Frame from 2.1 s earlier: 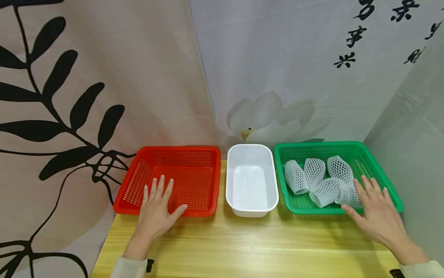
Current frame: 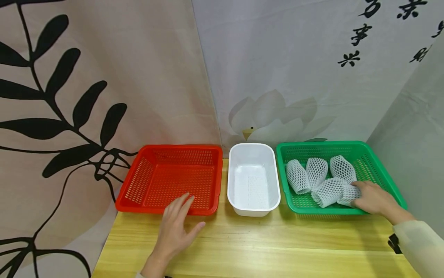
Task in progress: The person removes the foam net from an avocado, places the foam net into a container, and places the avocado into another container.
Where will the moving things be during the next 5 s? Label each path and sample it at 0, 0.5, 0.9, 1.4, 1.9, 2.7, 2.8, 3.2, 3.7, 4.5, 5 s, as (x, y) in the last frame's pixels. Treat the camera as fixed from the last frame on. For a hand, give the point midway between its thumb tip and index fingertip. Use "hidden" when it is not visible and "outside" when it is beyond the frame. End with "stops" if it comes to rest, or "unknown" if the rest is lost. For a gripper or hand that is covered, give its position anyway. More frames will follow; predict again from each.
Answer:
white foam net: (350, 194) (348, 194) (348, 193) (349, 193) (348, 189) (346, 184) (344, 184) (340, 186) (327, 197) (300, 218) (281, 235)
left hand: (195, 208) (203, 215) (208, 217) (211, 219) (217, 221) (226, 227) (228, 227) (230, 229) (233, 231) (238, 233) (240, 233)

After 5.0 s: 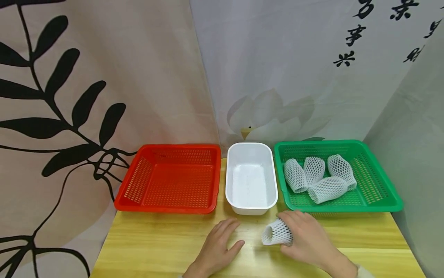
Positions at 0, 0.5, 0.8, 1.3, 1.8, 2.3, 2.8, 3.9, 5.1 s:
white foam net: (278, 232) (263, 238) (259, 238) (256, 238) (258, 238) (266, 238) (266, 238) (263, 239) (260, 240)
left hand: (238, 231) (241, 236) (244, 238) (241, 241) (242, 241) (247, 240) (251, 239) stops
right hand: (277, 228) (262, 235) (259, 234) (255, 235) (255, 238) (268, 238) (270, 237) (266, 240) (270, 241)

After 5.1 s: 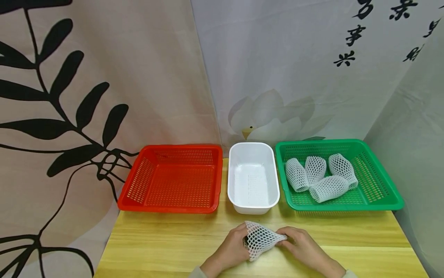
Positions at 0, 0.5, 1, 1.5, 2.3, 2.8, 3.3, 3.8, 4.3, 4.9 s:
white foam net: (262, 239) (262, 239) (262, 238) (265, 235) (268, 234) (271, 231) (273, 229) (274, 225) (274, 208) (269, 187)
dark green avocado: (248, 240) (247, 241) (246, 240) (245, 236) (241, 232) (238, 230) (234, 227) (225, 221) (214, 211) (200, 198)
left hand: (253, 241) (249, 242) (246, 240) (245, 235) (239, 233) (234, 231) (229, 229) (221, 223) (210, 213) (197, 200)
right hand: (272, 240) (273, 240) (275, 239) (278, 237) (283, 237) (286, 235) (290, 233) (293, 230) (292, 220) (284, 200)

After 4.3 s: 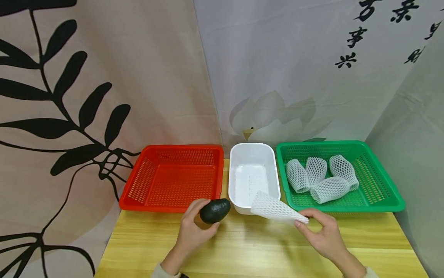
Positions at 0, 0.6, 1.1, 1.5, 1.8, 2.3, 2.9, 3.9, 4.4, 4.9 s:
white foam net: (275, 208) (270, 188) (261, 176) (257, 170) (255, 167) (254, 164) (252, 170) (253, 187) stops
dark green avocado: (215, 211) (201, 198) (195, 190) (192, 185) (190, 182) (189, 177) (188, 175) (189, 178) stops
left hand: (211, 213) (198, 200) (192, 192) (189, 186) (188, 182) (187, 177) (186, 175) (186, 178) stops
right hand: (293, 221) (285, 200) (275, 190) (268, 183) (265, 179) (259, 174) (253, 175) (282, 174) (310, 177) (322, 182)

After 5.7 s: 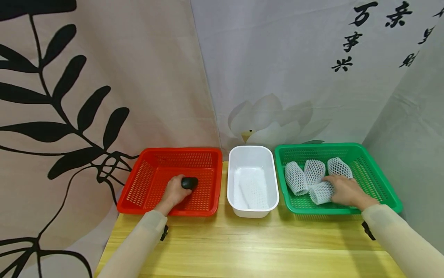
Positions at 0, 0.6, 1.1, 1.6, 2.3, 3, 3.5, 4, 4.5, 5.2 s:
dark green avocado: (189, 183) (188, 183) (189, 185) (196, 193) stops
white foam net: (323, 192) (323, 191) (325, 187) (328, 183) (329, 182) (321, 187) (310, 194) (297, 205) (284, 217) (272, 229)
left hand: (185, 184) (184, 185) (183, 183) (183, 181) (188, 178) (194, 183) (202, 190) (210, 199) (220, 212) (232, 227)
right hand: (324, 188) (324, 189) (326, 187) (329, 185) (328, 183) (320, 188) (309, 195) (297, 206) (285, 216) (274, 228)

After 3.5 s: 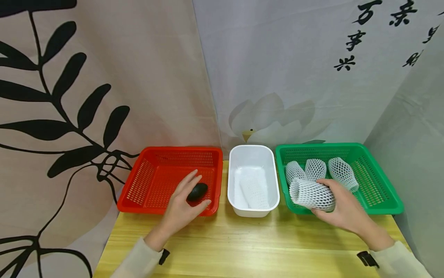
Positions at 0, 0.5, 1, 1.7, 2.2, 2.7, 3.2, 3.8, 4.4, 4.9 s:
white foam net: (312, 195) (299, 205) (286, 217) (273, 229) (266, 235) (260, 235) (260, 237) stops
left hand: (202, 190) (210, 198) (220, 211) (233, 227) (236, 234) (239, 236) (240, 235) (244, 236) (246, 239) (248, 241)
right hand: (310, 196) (298, 206) (286, 216) (275, 228) (267, 234) (260, 235) (260, 237) stops

